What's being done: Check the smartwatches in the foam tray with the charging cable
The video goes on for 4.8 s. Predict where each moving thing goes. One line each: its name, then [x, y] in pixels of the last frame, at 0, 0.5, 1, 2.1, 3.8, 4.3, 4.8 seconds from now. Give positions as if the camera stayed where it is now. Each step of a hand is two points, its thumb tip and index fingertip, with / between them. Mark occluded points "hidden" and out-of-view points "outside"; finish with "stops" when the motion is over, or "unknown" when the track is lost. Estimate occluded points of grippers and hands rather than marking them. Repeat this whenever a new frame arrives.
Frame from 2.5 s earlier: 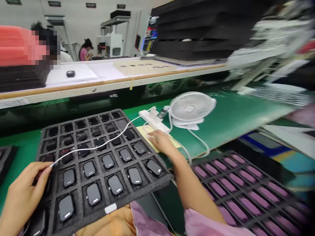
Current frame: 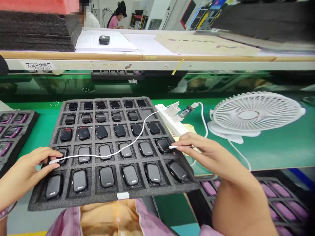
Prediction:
white charging cable: [123, 149] [122, 147] [125, 151] [126, 147] [139, 161] [144, 113] [139, 160]
white charging cable: [173, 147] hidden hidden [156, 149] hidden hidden hidden
left hand: [60, 163]/[60, 159] [54, 161]/[60, 161] [64, 164]/[67, 152] [64, 146]/[68, 150] [86, 163]/[86, 161] [93, 153]/[88, 151] [84, 144]/[87, 152]

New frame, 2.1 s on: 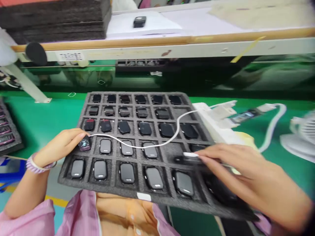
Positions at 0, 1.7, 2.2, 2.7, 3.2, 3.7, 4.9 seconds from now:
white charging cable: [150, 146] [164, 163] [176, 110] [162, 160] [163, 159] [161, 148] [197, 180]
white charging cable: [191, 155] hidden hidden hidden hidden [177, 127] [155, 141]
left hand: [87, 135]/[88, 139] [105, 154]/[105, 153] [111, 146]/[106, 143] [105, 135]/[106, 144] [107, 137]/[108, 138] [109, 137]/[104, 145] [128, 152]/[127, 150]
right hand: [199, 158]/[191, 157] [185, 148]/[177, 146] unknown

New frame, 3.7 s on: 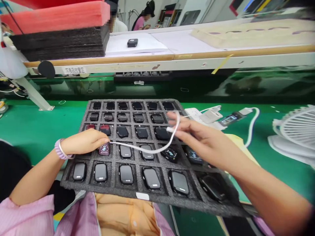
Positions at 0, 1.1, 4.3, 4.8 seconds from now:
white charging cable: [158, 151] [196, 184] hidden hidden
white charging cable: [170, 130] [153, 144] hidden hidden
red foam tray: [59, 12] [59, 12] outside outside
left hand: [110, 140]/[106, 148] [128, 155]/[127, 153] outside outside
right hand: [175, 133]/[171, 135] [157, 144]/[153, 149] unknown

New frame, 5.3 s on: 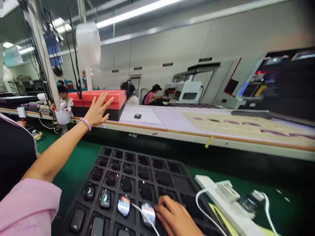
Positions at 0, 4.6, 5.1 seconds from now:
white charging cable: [202, 208] [130, 208] outside
left hand: [107, 114]/[112, 99] [86, 204]/[85, 212] [97, 235]/[97, 235]

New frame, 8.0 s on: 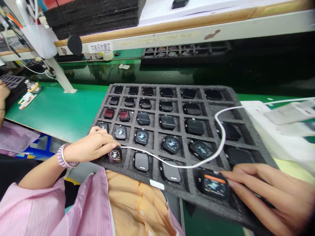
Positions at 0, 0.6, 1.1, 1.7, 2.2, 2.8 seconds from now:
white charging cable: [197, 165] [189, 163] [194, 164] [190, 163] [181, 133] [185, 123]
white charging cable: [218, 172] [224, 173] [225, 172] [177, 164] [295, 223] [302, 217]
left hand: [117, 145]/[118, 152] [115, 147]/[118, 146] [117, 148]/[119, 148] [117, 145]/[117, 152] [136, 150]/[133, 152] [142, 151]/[142, 148]
right hand: [223, 180]/[214, 175] [236, 175]/[222, 177] [247, 177]/[231, 178] [196, 172]/[184, 173] [194, 169]/[177, 166] [196, 167]/[181, 169]

